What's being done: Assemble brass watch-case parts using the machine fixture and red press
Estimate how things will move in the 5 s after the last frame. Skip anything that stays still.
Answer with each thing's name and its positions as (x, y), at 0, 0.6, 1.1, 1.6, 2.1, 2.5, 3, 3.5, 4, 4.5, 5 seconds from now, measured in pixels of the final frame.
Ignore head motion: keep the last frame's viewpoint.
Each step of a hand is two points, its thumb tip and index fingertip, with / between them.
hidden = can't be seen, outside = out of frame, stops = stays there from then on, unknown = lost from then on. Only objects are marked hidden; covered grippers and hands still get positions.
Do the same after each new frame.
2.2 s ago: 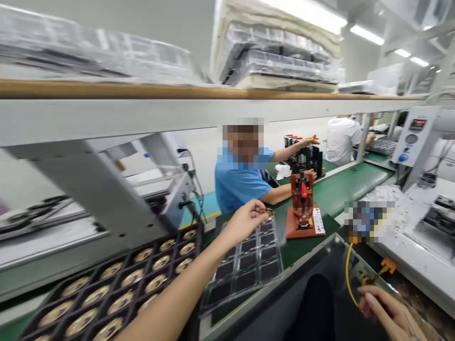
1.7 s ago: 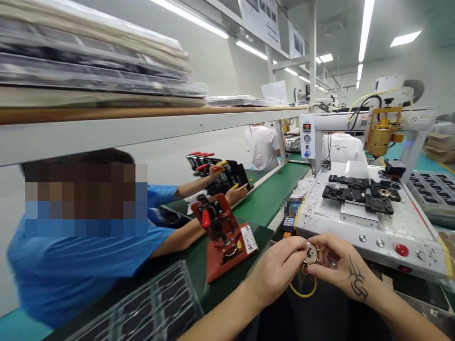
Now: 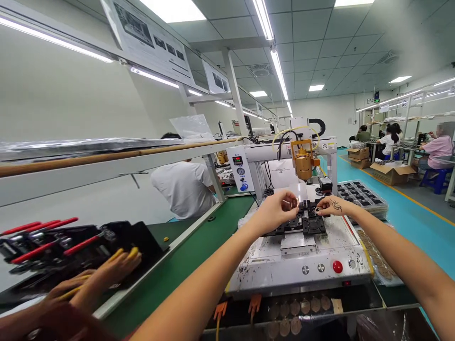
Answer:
brass watch case: (288, 204) (267, 260) outside (288, 338) (294, 331) outside outside outside outside outside outside
thin brown disc: hidden hidden hidden hidden (326, 327) (308, 331) outside outside outside outside outside
left hand: (299, 210)/(296, 204) (276, 270)/(276, 255) outside outside/(297, 337) outside/(300, 331) outside/(290, 336) outside/(289, 337) outside outside outside outside/(283, 333)
right hand: (317, 214)/(319, 212) (325, 209)/(324, 210) (330, 301)/(328, 301) (303, 322)/(298, 322) (328, 327)/(329, 326) (310, 329)/(317, 332) (311, 339)/outside outside outside outside outside

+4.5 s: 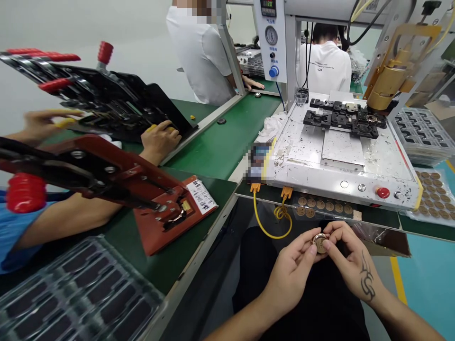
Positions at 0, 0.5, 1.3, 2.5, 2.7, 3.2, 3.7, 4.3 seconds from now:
brass watch case: (321, 243) (315, 241) (279, 259) (138, 235) (134, 227) (116, 240) (25, 289) hidden
brass watch case: (175, 217) (175, 217) (175, 217) (175, 217) (168, 216) (35, 273) outside (108, 290)
thin brown disc: (321, 245) (307, 250) (280, 259) (137, 235) (133, 227) (91, 250) (23, 287) hidden
red-handled toggle press lever: (26, 192) (26, 192) (26, 192) (26, 192) (26, 192) (26, 192) outside outside
left hand: (319, 247)/(323, 230) (312, 245)/(313, 220) (288, 252)/(289, 247) (133, 235)/(129, 238) (174, 226)/(171, 217) (26, 288)/(43, 266) outside outside/(30, 327)
right hand: (325, 240)/(329, 250) (318, 243)/(315, 244) (289, 264)/(277, 244) (189, 220)/(189, 210) (181, 214)/(182, 208) (165, 231)/(151, 225) unknown

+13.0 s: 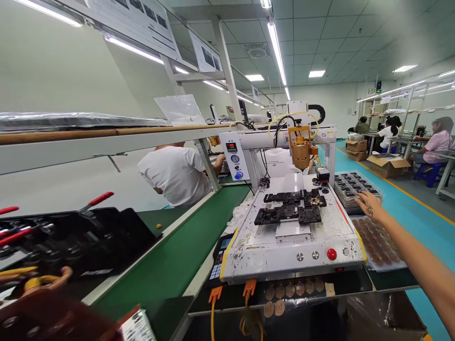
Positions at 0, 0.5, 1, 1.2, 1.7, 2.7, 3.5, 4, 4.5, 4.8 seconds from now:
brass watch case: (314, 201) (312, 201) (302, 236) (296, 255) (275, 322) (288, 320) outside outside outside outside
thin brown disc: hidden hidden hidden hidden hidden (302, 313) outside outside outside outside
right hand: (356, 198)/(354, 195) (352, 254)/(349, 258) (388, 290)/(379, 286) (369, 290)/(363, 288) (294, 309)/(287, 309) (307, 312)/(307, 306) (294, 329)/outside (282, 340)/outside outside outside

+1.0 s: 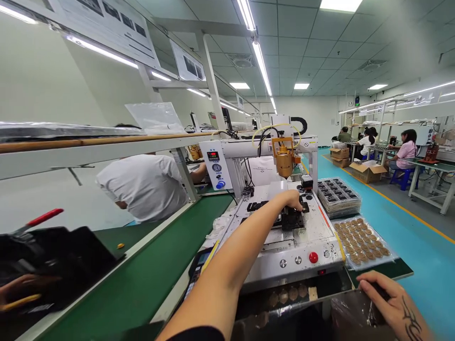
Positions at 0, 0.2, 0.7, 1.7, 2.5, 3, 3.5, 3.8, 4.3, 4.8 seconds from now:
brass watch case: (286, 244) (280, 264) (258, 339) (272, 334) outside outside outside outside outside outside
thin brown disc: hidden hidden hidden (284, 321) outside outside outside outside outside outside
left hand: (308, 207)/(299, 205) (302, 204)/(298, 202) outside/(261, 320) outside/(265, 323) outside/(255, 340) outside outside outside outside outside
right hand: (361, 286)/(355, 284) (345, 289)/(341, 288) (277, 320)/(270, 321) (289, 319)/(289, 314) (275, 338)/outside outside outside outside outside outside

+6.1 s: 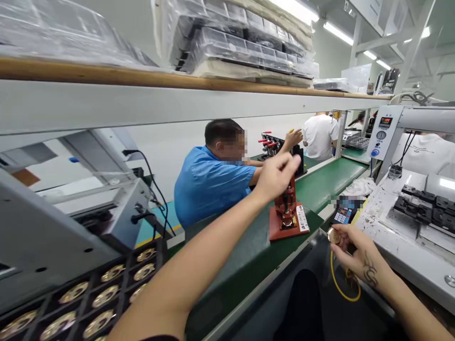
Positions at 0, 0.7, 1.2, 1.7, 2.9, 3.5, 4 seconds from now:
brass watch case: (333, 236) (298, 217) (288, 220) (286, 225) stops
brass watch case: (287, 223) (287, 219) (260, 217) (263, 221) (301, 258) (298, 273) (137, 335)
thin brown disc: (287, 222) (287, 219) (260, 217) (263, 221) (301, 259) (300, 272) hidden
thin brown disc: (333, 236) (296, 217) (289, 219) (280, 221) hidden hidden hidden
red-handled toggle press lever: (291, 177) (282, 158) (282, 158) (280, 152) (284, 191) stops
left hand: (299, 158)/(290, 174) (292, 227)/(291, 223) (264, 222)/(264, 217) (261, 229)/(264, 220) (298, 269)/(305, 250) (283, 286)/(281, 279) outside/(137, 340)
right hand: (332, 244)/(329, 230) (298, 223)/(297, 219) (283, 227)/(284, 221) (281, 140)/(272, 150) (307, 254)/(302, 253) (310, 286)/(308, 271) unknown

